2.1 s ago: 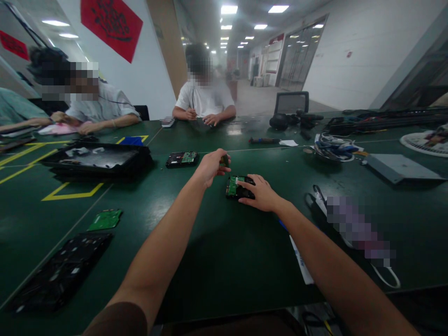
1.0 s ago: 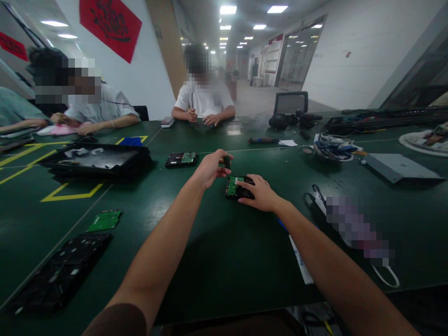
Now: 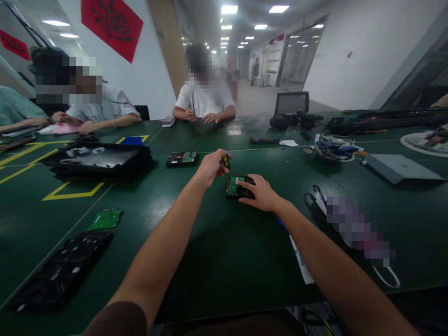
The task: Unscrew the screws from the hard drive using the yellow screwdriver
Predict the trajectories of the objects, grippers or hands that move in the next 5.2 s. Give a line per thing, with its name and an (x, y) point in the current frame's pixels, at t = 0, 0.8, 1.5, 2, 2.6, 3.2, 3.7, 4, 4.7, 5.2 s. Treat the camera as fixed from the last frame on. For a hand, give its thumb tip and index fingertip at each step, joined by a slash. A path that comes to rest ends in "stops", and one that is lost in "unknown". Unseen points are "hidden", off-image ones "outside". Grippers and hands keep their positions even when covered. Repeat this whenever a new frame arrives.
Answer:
right hand: (241, 200)/(238, 182) (241, 200)/(238, 182) (241, 201)/(238, 181) (241, 200)/(239, 182) (241, 200)/(238, 182) (241, 200)/(238, 182) (241, 201)/(239, 181) (240, 194)/(241, 175) (267, 181)/(264, 180) (265, 181)/(263, 181)

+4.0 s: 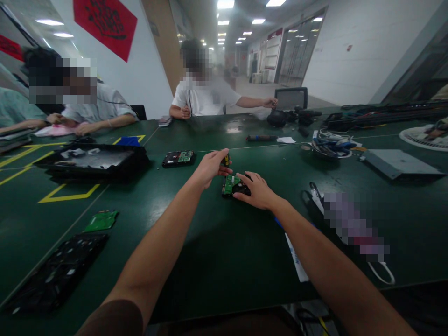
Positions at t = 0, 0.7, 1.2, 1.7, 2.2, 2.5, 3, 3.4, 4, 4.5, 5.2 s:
yellow and black screwdriver: (227, 161) (225, 160) (224, 160) (225, 162) (224, 161) (223, 160) (223, 160) (221, 157) (220, 156) (216, 155) (216, 155)
left hand: (229, 149)/(230, 157) (226, 148)/(228, 155) (225, 147)/(227, 154) (228, 148)/(229, 157) (226, 147)/(228, 155) (225, 146)/(227, 155) (225, 146)/(227, 154) (222, 143)/(225, 152) (221, 142)/(223, 151) (218, 141)/(219, 150) (217, 141)/(219, 149)
right hand: (236, 193)/(238, 174) (264, 179)/(262, 178) (262, 179)/(261, 180) (262, 180)/(260, 180) (265, 175)/(264, 177) (264, 174)/(264, 175) (263, 175)/(261, 173) (255, 170)/(257, 171) (254, 169)/(253, 169) (230, 186)/(229, 186) (228, 192)/(227, 192)

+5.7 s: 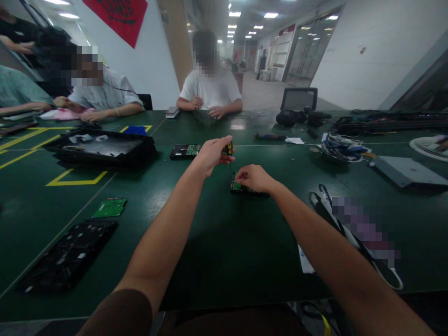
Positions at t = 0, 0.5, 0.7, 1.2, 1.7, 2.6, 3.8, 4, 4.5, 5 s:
yellow and black screwdriver: (230, 150) (240, 157) (248, 155) (288, 161) (289, 164) (276, 164) (274, 162) (271, 162) (269, 163) (264, 164)
black hard drive with green circuit board: (249, 187) (249, 187) (249, 187) (253, 183) (245, 174) stops
left hand: (233, 136)/(233, 145) (240, 142)/(244, 152) (242, 145)/(244, 153) (244, 196)/(248, 163) (243, 186)/(236, 160) (243, 195)/(235, 175) (242, 190)/(239, 178) stops
right hand: (238, 183)/(236, 182) (235, 170)/(240, 165) (245, 165)/(247, 162) (278, 159)/(282, 157) (282, 162)/(285, 158) (268, 166)/(283, 148) (269, 166)/(283, 148) (266, 167)/(278, 149) (264, 168)/(276, 149) (261, 170)/(270, 150)

